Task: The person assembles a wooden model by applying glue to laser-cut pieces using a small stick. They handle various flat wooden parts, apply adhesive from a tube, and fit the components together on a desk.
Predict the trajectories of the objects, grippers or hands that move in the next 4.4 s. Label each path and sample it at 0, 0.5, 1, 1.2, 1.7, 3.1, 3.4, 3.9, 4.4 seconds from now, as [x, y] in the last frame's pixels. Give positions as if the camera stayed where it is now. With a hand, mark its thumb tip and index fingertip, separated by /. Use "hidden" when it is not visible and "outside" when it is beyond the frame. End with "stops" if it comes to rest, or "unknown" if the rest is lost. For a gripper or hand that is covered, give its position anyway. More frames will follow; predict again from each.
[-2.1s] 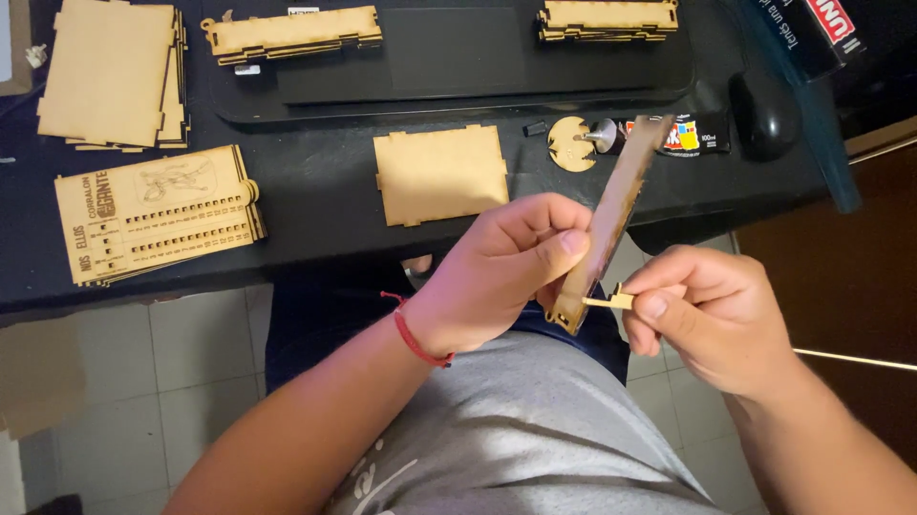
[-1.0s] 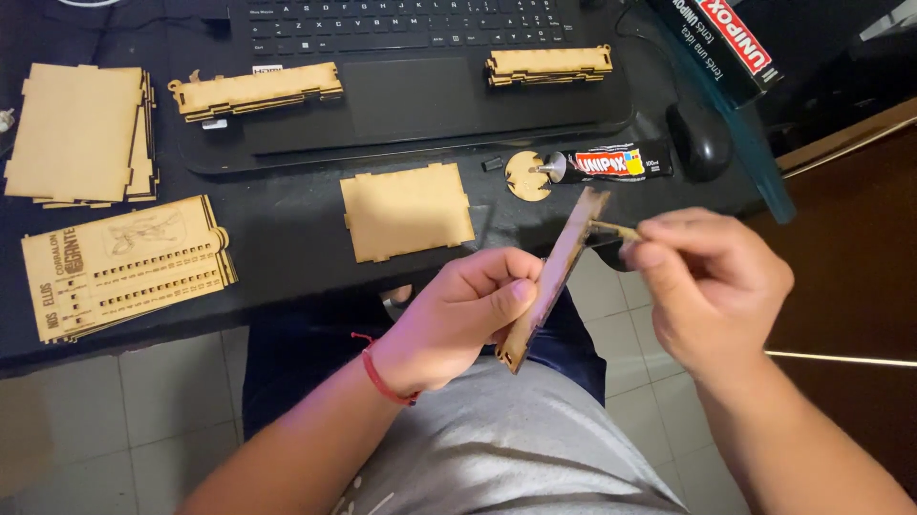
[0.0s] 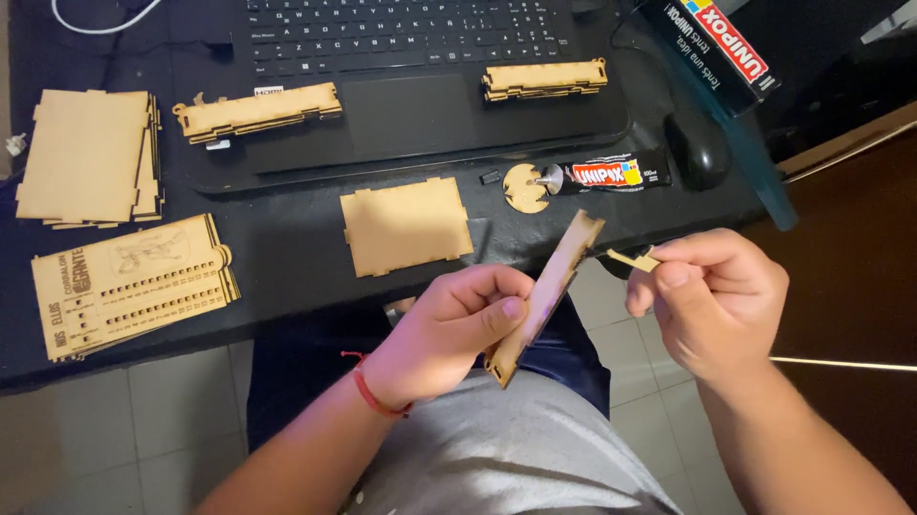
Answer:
long notched wooden side strip: [546, 298] [534, 286] [527, 288] [527, 285] [528, 288] [503, 258] [505, 255] [502, 256] [499, 268]
small wooden glue stick: [639, 262] [648, 244] [602, 229] [599, 246] [617, 224] [583, 314] [565, 327] [540, 345] [545, 332]
left hand: [525, 306]/[529, 323] [506, 302]/[510, 309] [501, 302]/[501, 318] [496, 301]/[500, 316] [501, 303]/[501, 320] [491, 278]/[489, 288] [490, 275]/[488, 288] [487, 275]/[486, 287] [484, 281]/[489, 289]
right hand: [660, 270]/[653, 262] [675, 250]/[667, 245] [630, 230]/[624, 230] [628, 245]/[622, 241] [641, 229]/[637, 224] [589, 314]/[604, 317] [569, 340]/[584, 332] [551, 358]/[557, 350] [559, 336]/[562, 342]

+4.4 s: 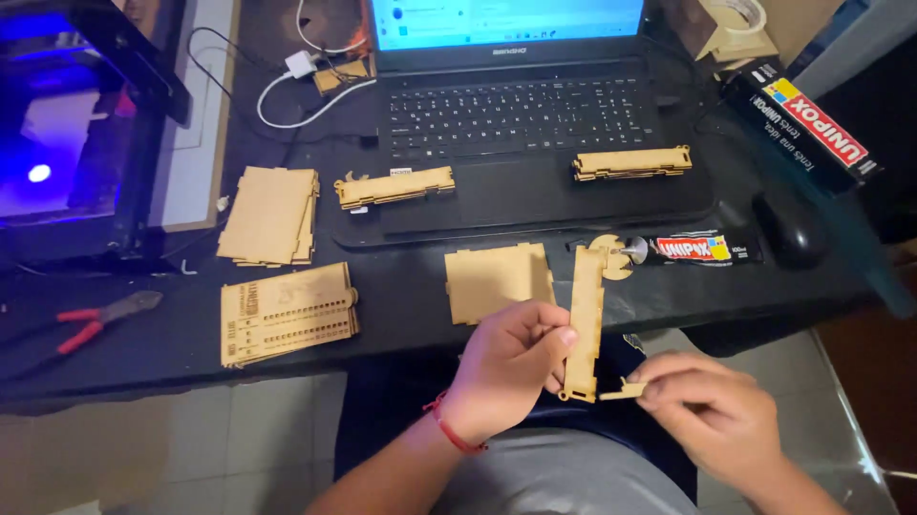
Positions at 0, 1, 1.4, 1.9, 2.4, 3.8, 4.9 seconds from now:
long notched wooden side strip: [585, 323] [534, 295] [497, 250] [507, 253] [507, 272] [538, 293] [553, 295]
small wooden glue stick: [628, 391] [669, 277] [642, 268] [636, 268] [634, 267] [635, 262] [688, 247]
left hand: [570, 334]/[574, 342] [521, 310]/[525, 307] [485, 271]/[486, 270] [482, 268]/[482, 286] [486, 283]/[491, 287] [515, 300]/[525, 300] [534, 301]/[544, 300]
right hand: [642, 395]/[645, 402] [691, 294]/[686, 279] [660, 279]/[659, 277] [651, 279]/[646, 274] [649, 274]/[648, 267] [656, 280]/[652, 275] [706, 261]/[698, 257]

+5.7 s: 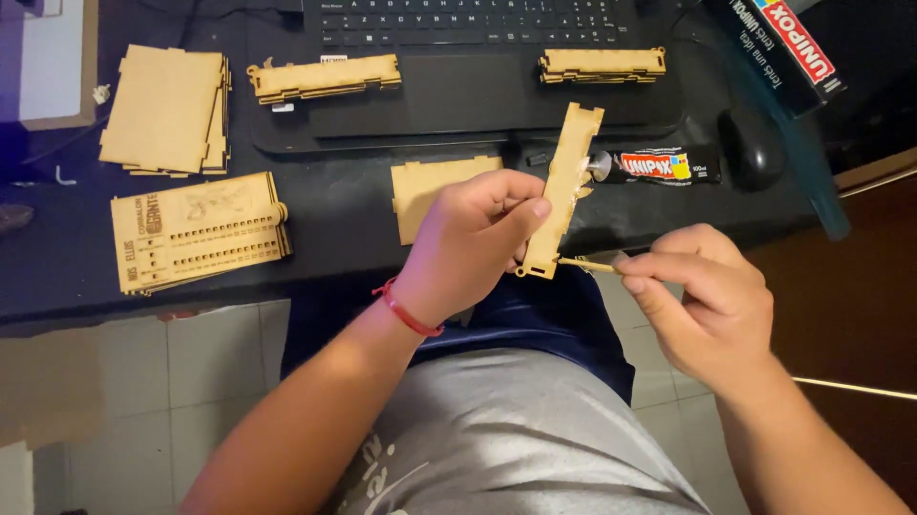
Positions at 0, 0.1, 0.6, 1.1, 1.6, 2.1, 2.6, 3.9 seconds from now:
long notched wooden side strip: [563, 190] [563, 192] [563, 193] [568, 207] [584, 232] [589, 236] [589, 243] [594, 250]
small wooden glue stick: [595, 266] [594, 266] [590, 277] [612, 285] [615, 260] [633, 258] [641, 249] [640, 252]
left hand: [536, 208]/[540, 224] [538, 209]/[538, 227] [537, 210]/[541, 229] [547, 218]/[560, 230] [563, 242]/[566, 261] [566, 255]/[565, 267] [562, 262]/[560, 281] [559, 264]/[555, 282]
right hand: [631, 273]/[623, 269] [629, 275]/[621, 271] [628, 276]/[623, 283] [639, 285]/[645, 292] [648, 277]/[654, 271] [668, 268]/[668, 267] [680, 253]/[677, 256] [670, 248]/[650, 264]

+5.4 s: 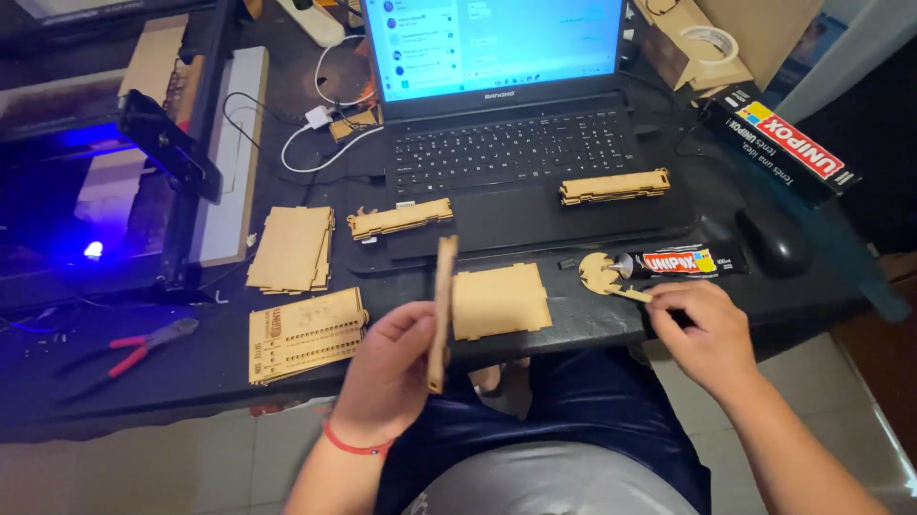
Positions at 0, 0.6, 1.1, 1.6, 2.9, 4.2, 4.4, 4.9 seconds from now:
long notched wooden side strip: [443, 313] [473, 272] [481, 251] [486, 260] [494, 289] [512, 283] [516, 283] [520, 281]
rectangular tabbed wooden base panel: [499, 300] [499, 300] [499, 300] [490, 322] [503, 325] [516, 315] [519, 314] [528, 312]
left hand: [434, 319]/[451, 317] [464, 279]/[466, 273] [465, 258]/[467, 261] [465, 263]/[462, 272] [468, 293]/[465, 297] [506, 307]/[502, 292] [498, 318]/[499, 291] [487, 324]/[500, 291]
right hand: [656, 305]/[654, 312] [658, 301]/[653, 302] [497, 365]/[501, 310] [470, 373]/[478, 305] [493, 396]/[484, 352] [484, 390]/[471, 357] [491, 395]/[473, 357] [495, 391]/[471, 361]

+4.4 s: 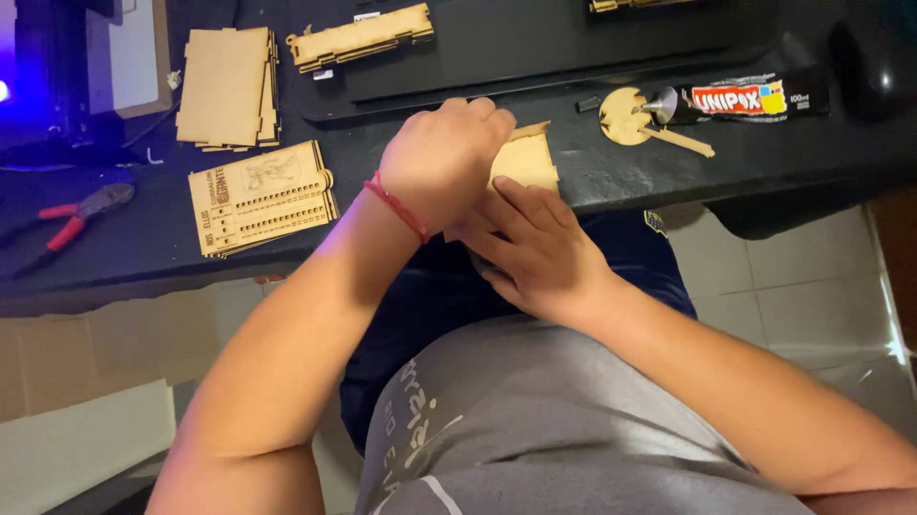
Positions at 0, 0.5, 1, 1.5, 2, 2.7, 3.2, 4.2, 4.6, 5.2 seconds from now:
long notched wooden side strip: [516, 133] [520, 129] [509, 132] [491, 137] [491, 142] [508, 158] [506, 157] [491, 132] stops
rectangular tabbed wooden base panel: [517, 172] [527, 168] [503, 172] [491, 182] [497, 185] [510, 204] [512, 202] [497, 175] stops
left hand: [493, 179]/[495, 144] [478, 187]/[496, 145] [506, 135]/[510, 127] [470, 141]/[446, 138] [465, 143]/[452, 154] [491, 158]/[496, 168] [493, 159]/[498, 162] [439, 193]/[440, 184] [551, 230]/[564, 189] [552, 338]/[543, 315]
right hand: [482, 267]/[460, 225] [485, 263]/[456, 230] [484, 258]/[457, 225] [477, 258]/[451, 221] [482, 264]/[456, 219] [521, 231]/[507, 244] [518, 225]/[509, 240] [510, 261]/[493, 269] [592, 241]/[590, 228] [567, 331]/[571, 330]

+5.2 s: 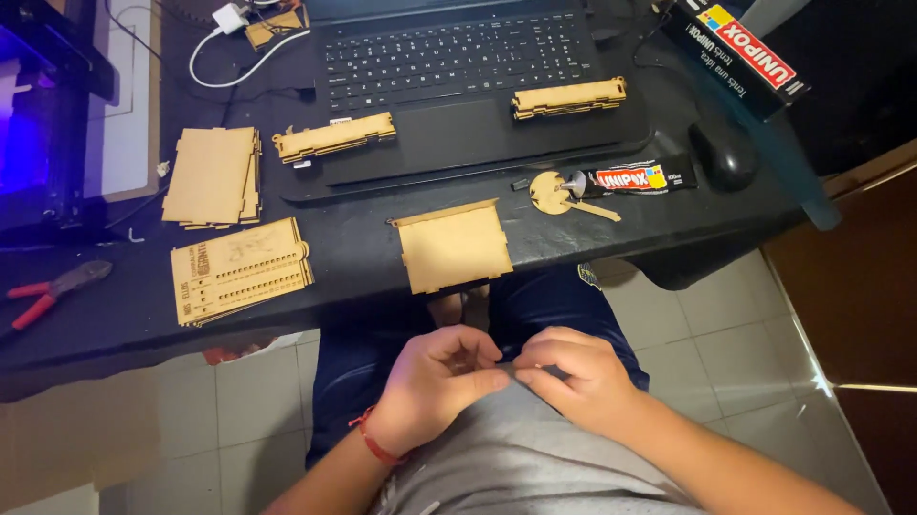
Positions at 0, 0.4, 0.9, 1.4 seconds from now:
left hand: [507, 379]/[498, 358] [480, 350]/[493, 337] [477, 306]/[498, 299] [493, 348]/[506, 340]
right hand: [518, 369]/[521, 369] [519, 368]/[520, 365] [523, 366]/[525, 366] [535, 353]/[525, 354]

